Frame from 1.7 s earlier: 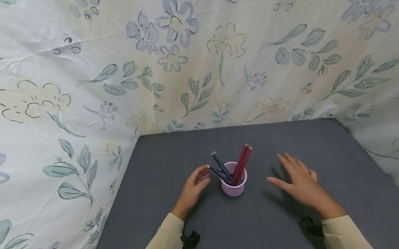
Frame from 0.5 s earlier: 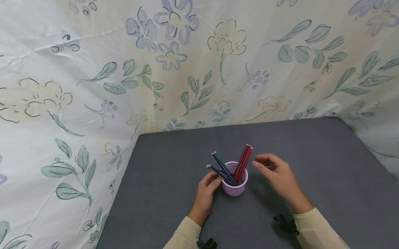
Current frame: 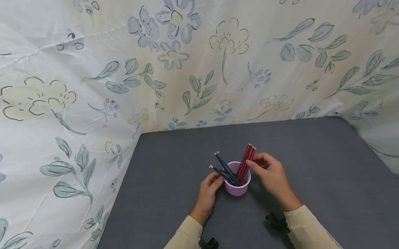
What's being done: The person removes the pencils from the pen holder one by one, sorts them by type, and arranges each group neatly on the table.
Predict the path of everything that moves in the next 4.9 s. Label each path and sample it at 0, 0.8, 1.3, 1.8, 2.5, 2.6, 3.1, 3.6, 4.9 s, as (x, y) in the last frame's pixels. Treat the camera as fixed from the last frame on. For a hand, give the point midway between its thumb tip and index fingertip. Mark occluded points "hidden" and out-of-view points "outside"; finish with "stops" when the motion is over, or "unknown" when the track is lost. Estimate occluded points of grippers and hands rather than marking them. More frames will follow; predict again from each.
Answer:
red pencil: (248, 165) (251, 163) (258, 158) (268, 153) (275, 159) (275, 160) (274, 166) (275, 169) (274, 179)
right hand: (250, 161) (255, 158) (264, 150) (275, 143) (278, 144) (278, 146) (278, 151) (277, 154) (273, 164)

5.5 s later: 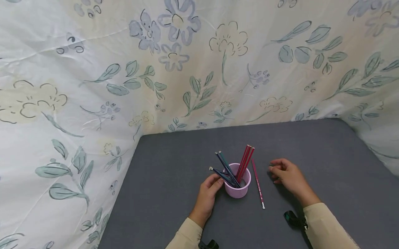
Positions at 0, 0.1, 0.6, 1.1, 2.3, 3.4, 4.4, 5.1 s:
right hand: (272, 166) (272, 165) (270, 165) (267, 161) (250, 164) (250, 166) (254, 163) (257, 160)

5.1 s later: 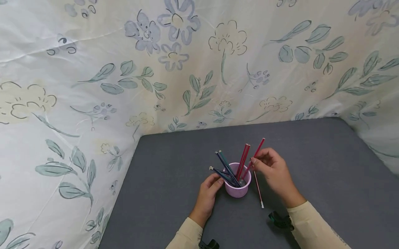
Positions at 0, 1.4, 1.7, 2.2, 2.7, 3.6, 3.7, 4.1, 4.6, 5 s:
red pencil: (252, 160) (263, 154) (264, 154) (269, 155) (269, 156) (268, 170) (268, 170) (267, 174) (267, 178) (263, 186)
right hand: (256, 159) (267, 150) (269, 149) (272, 150) (271, 153) (270, 162) (270, 163) (268, 167) (268, 171) (272, 170)

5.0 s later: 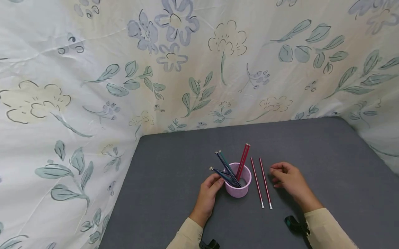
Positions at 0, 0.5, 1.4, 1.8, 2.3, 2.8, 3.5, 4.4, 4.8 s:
red pencil: (244, 163) (244, 163) (244, 163) (244, 163) (244, 163) (244, 163) (244, 162) (250, 159) (256, 156)
right hand: (272, 170) (270, 168) (260, 164) (254, 163) (249, 164) (246, 163) (246, 162) (252, 158) (261, 152)

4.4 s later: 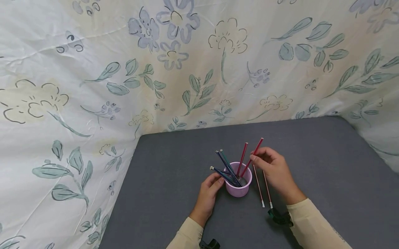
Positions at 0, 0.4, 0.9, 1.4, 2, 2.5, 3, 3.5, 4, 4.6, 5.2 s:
red pencil: (266, 183) (266, 183) (266, 183) (266, 183) (266, 183) (266, 183) (266, 183) (266, 183) (269, 184) (270, 199) (270, 199)
red pencil: (251, 158) (257, 156) (268, 151) (270, 152) (271, 156) (268, 165) (265, 174) (264, 176) (257, 180) stops
right hand: (254, 157) (262, 151) (274, 145) (277, 146) (275, 148) (270, 154) (267, 163) (268, 165) (269, 163) (264, 162) (255, 162)

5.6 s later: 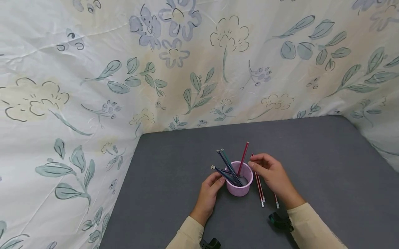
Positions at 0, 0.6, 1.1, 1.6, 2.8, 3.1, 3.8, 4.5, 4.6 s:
red pencil: (243, 159) (243, 159) (244, 160) (245, 159) (251, 157) (253, 157) (259, 152) (266, 151) (267, 151)
right hand: (252, 162) (246, 160) (246, 162) (246, 162) (255, 155) (257, 153) (261, 145) (270, 144) (271, 143)

